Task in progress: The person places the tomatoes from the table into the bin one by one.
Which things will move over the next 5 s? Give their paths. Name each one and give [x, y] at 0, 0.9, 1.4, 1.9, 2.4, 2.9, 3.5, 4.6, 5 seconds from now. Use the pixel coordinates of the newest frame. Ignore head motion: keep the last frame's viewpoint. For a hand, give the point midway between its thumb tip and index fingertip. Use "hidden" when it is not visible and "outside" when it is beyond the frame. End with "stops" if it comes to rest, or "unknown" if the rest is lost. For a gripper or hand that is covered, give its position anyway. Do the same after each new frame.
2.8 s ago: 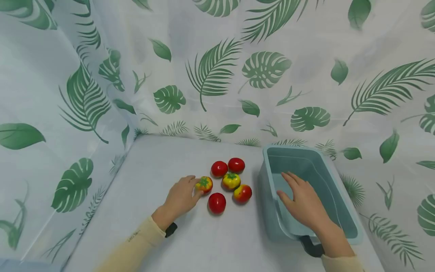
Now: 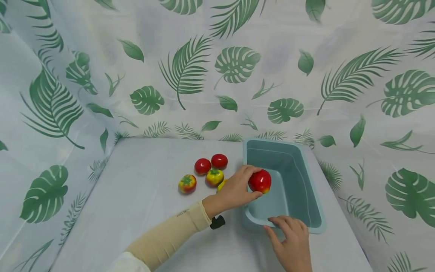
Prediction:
red and yellow tomato: [260, 181] [262, 185] [282, 209] stops
red and yellow tomato: [222, 186] [222, 186] [222, 186] [222, 186] [229, 190] [228, 193] [221, 175] [255, 174] [270, 186]
left hand: [268, 182] [273, 186] [252, 178] [232, 183] [237, 189] [236, 193] [232, 174] [266, 172] [282, 186]

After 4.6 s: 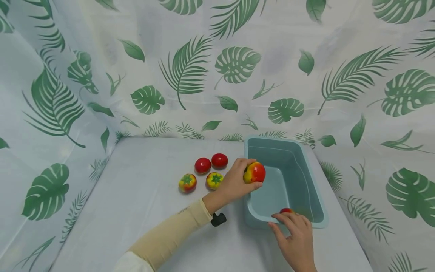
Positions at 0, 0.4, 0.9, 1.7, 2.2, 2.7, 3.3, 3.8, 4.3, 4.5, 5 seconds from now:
red and yellow tomato: [255, 173] [269, 185] [258, 208] stops
red and yellow tomato: [188, 183] [188, 183] [188, 183] [188, 183] [189, 181] [190, 181] [189, 178] [197, 167] [214, 157] [219, 157] [241, 165]
left hand: [265, 172] [282, 185] [278, 186] [222, 173] [200, 175] [198, 180] [198, 177] [208, 165] [225, 155] [230, 156] [253, 164]

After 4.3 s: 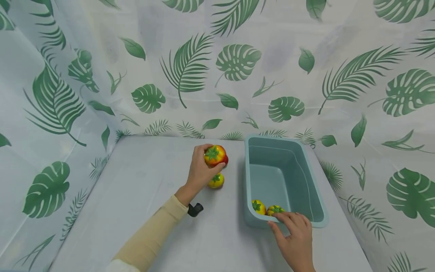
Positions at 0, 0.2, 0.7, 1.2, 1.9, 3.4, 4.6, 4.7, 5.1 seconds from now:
red and yellow tomato: [215, 156] [220, 155] [241, 163] [264, 177] [268, 192] [274, 176] stops
red and yellow tomato: [216, 181] [216, 181] [216, 181] [216, 181] [216, 181] [216, 179] [239, 161] [241, 161] [260, 169]
left hand: [226, 154] [231, 155] [253, 163] [274, 178] [274, 182] [224, 178] [247, 160] [249, 160] [268, 168]

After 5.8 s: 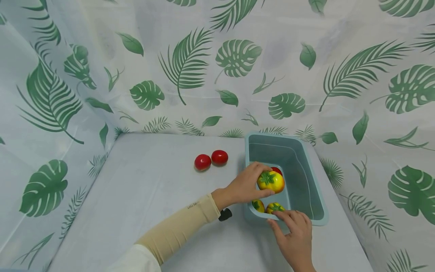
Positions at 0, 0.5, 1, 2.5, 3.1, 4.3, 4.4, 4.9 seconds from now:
red and yellow tomato: [271, 182] [269, 206] stops
red tomato: [203, 162] [203, 162] [207, 159] [205, 156] [217, 148] [267, 169] [271, 175] [257, 166]
left hand: [279, 182] [271, 174] [221, 156] [213, 156] [226, 147] [276, 170] [279, 174] [280, 177]

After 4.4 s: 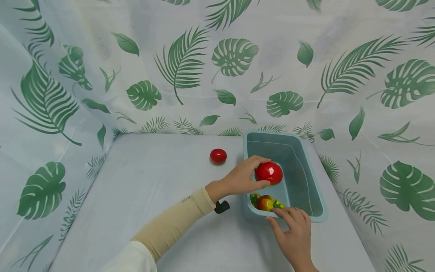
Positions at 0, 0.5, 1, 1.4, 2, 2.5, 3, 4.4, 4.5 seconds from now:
red tomato: [269, 173] [256, 163] stops
red and yellow tomato: [218, 156] [218, 156] [218, 156] [218, 156] [221, 156] [221, 159] [223, 163] [225, 147] [227, 147]
left hand: [276, 173] [278, 176] [265, 162] [247, 152] [228, 156] [229, 163] [230, 163] [231, 145] [234, 144]

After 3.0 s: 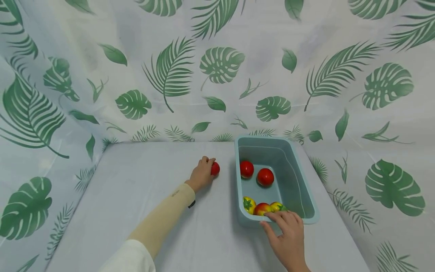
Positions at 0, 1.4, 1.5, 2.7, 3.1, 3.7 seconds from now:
red and yellow tomato: [214, 168] [215, 152] [217, 152] [265, 176] [267, 183] [245, 180]
left hand: [222, 168] [222, 150] [224, 149] [271, 174] [274, 180] [265, 179]

